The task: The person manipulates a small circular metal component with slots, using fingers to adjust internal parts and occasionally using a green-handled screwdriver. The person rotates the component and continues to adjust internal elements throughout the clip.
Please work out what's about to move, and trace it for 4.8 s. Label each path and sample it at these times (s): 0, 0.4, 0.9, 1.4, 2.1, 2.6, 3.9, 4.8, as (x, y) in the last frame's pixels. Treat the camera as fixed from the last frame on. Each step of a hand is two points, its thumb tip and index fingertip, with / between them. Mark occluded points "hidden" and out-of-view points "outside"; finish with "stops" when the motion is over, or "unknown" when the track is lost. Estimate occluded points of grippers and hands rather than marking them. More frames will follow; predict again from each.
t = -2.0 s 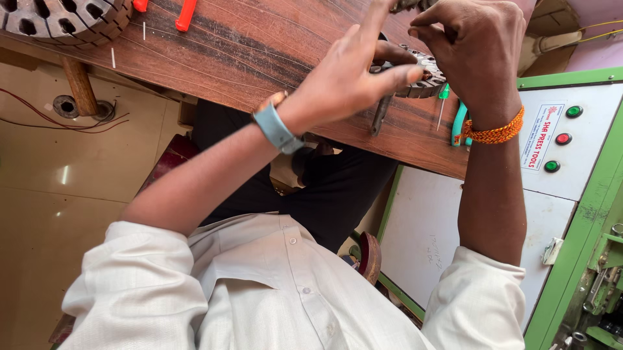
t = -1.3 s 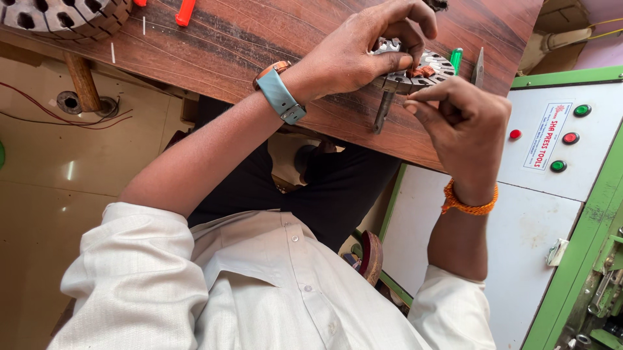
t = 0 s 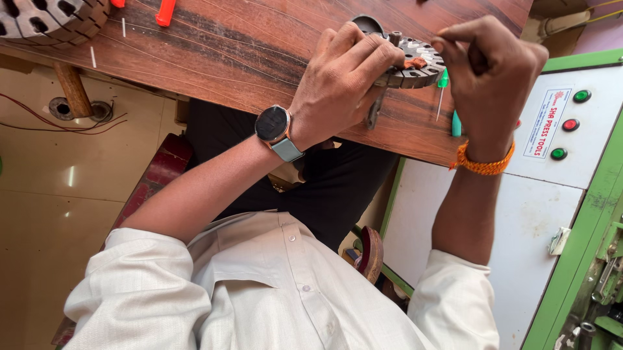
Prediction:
thin copper wire: hidden hidden (411, 71) (408, 78) (421, 74) (430, 72) (453, 70) (446, 82)
left hand: (381, 83)/(399, 55) (416, 75)/outside (399, 47)/outside (394, 48)/outside (384, 75)/(408, 43) (377, 77)/(395, 45) (388, 74)/(398, 44) (386, 79)/(398, 45)
right hand: (441, 34)/(449, 39) (424, 19)/(434, 15) (419, 75)/(427, 71) (412, 90)/(422, 91) (396, 129)/(397, 125) (444, 72)/(455, 79) (464, 71)/(479, 77) (461, 81)/(473, 89)

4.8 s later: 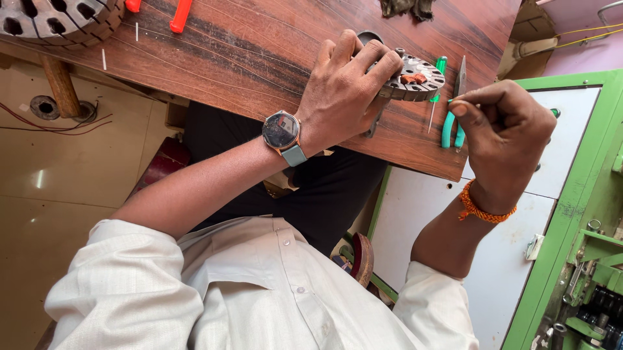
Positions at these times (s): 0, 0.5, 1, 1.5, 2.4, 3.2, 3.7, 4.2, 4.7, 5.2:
slotted metal stator with shaft and copper coils: (401, 77) (382, 79) (365, 76) (342, 79) (317, 52) (347, 71) stops
thin copper wire: (440, 97) (428, 80) hidden hidden hidden hidden (364, 79) (354, 76) (327, 102) hidden
left hand: (383, 92)/(396, 61) (360, 97)/(379, 69) (369, 97)/(379, 47) (325, 95)/(373, 68) outside (374, 56)/outside (353, 55)/(384, 2) (350, 55)/outside (356, 55)/(380, 21) (341, 85)/(372, 46)
right hand: (454, 97)/(464, 104) (435, 74)/(448, 82) (371, 28)/(391, 22) (370, 1)/(378, 3) (340, 8)/(339, 5) (398, 14)/(403, 19) (362, 94)/(362, 97) (352, 94)/(349, 90) (312, 130)/(313, 124) (352, 134)/(354, 130)

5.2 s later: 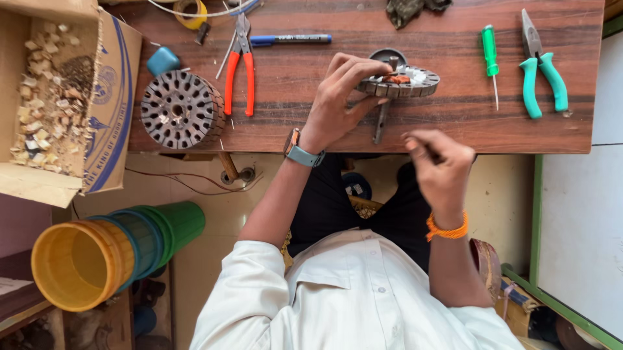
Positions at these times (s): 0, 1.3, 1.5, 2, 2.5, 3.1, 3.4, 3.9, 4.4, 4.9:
slotted metal stator with shaft and copper coils: (397, 82) (399, 81) (405, 80) (403, 79) (405, 70) (400, 74) (403, 72) (401, 75) (399, 73) (404, 85)
thin copper wire: hidden (399, 74) (406, 71) hidden hidden (403, 93) (399, 95) (407, 85) (417, 73) hidden
left hand: (383, 100)/(387, 62) (391, 97)/(388, 70) (394, 97)/(390, 70) (391, 105)/(385, 58) (416, 52)/outside (391, 74)/(398, 51) (390, 72)/(397, 53) (404, 101)/(398, 56) (402, 93)/(400, 65) (398, 107)/(395, 70)
right hand: (408, 137)/(409, 133) (406, 63)/(415, 66) (413, 61)/(424, 69) (408, 26)/(410, 28) (403, 19)/(415, 10) (405, 104)/(413, 100) (399, 109)/(405, 113) (434, 124)/(432, 123) (438, 72)/(436, 71) (407, 36)/(414, 31)

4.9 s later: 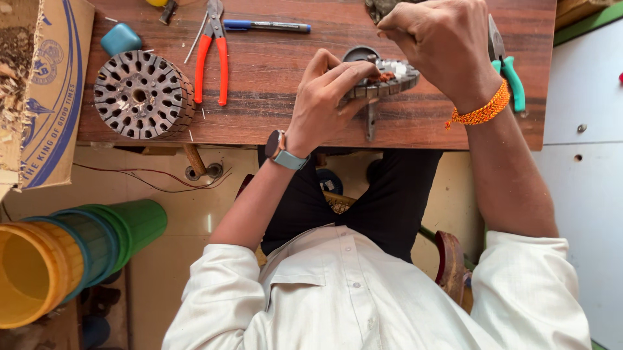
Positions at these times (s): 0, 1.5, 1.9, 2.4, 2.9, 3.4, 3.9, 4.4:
slotted metal stator with shaft and copper coils: (380, 81) (387, 77) (386, 75) (388, 78) (390, 78) stops
thin copper wire: hidden hidden hidden (406, 74) (405, 74) (404, 73) (403, 73) (401, 97)
left hand: (374, 102)/(374, 64) (383, 98)/(386, 56) (379, 97)/(376, 70) (382, 96)/(381, 69) (383, 97)/(382, 70) (404, 86)/(364, 4) (384, 78)/(387, 28) (387, 79)/(391, 58)
right hand: (386, 30)/(393, 26) (390, 137)/(391, 133) (425, 83)/(431, 87) (423, 67)/(425, 69) (385, 38)/(402, 33) (380, 32)/(412, 26) (421, 57)/(434, 55) (406, 115)/(416, 116)

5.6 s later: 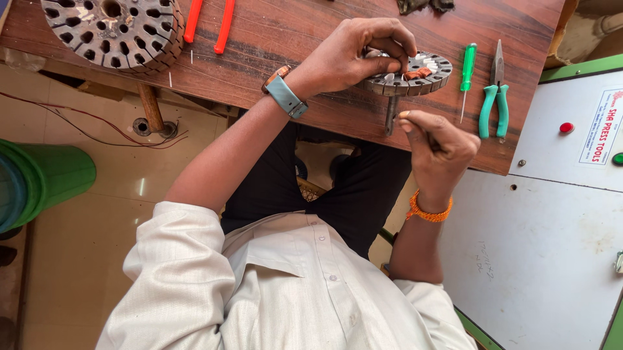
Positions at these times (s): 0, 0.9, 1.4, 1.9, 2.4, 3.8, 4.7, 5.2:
thin copper wire: (406, 95) (438, 106) (437, 73) hidden hidden (405, 97) (429, 77) hidden
left hand: (398, 69)/(412, 51) (395, 98)/(409, 64) (390, 98)/(398, 73) (390, 102)/(395, 79) (408, 94)/(389, 14) (406, 69)/(411, 51) (389, 98)/(405, 67) (392, 99)/(400, 75)
right hand: (404, 117)/(409, 112) (455, 128)/(459, 122) (455, 69)/(458, 71) (462, 46)/(458, 41) (411, 25)/(413, 23) (405, 116)/(405, 116) (444, 75)/(450, 79) (448, 39)/(455, 41)

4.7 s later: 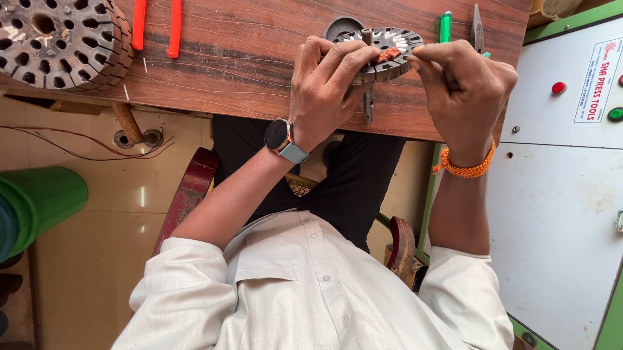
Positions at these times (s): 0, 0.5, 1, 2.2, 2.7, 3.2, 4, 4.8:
thin copper wire: (402, 55) hidden hidden (380, 75) (396, 69) (413, 63) hidden (384, 72)
left hand: (365, 81)/(375, 48) (368, 82)/(371, 57) (383, 68)/outside (378, 55)/(382, 27) (374, 84)/(380, 48) (363, 78)/(371, 48) (385, 51)/outside (379, 52)/(385, 23)
right hand: (417, 50)/(424, 55) (417, 11)/(423, 13) (382, 10)/(391, 9) (376, 103)/(379, 104) (416, 114)/(418, 109) (435, 60)/(440, 65) (393, 7)/(396, 4) (388, 89)/(394, 89)

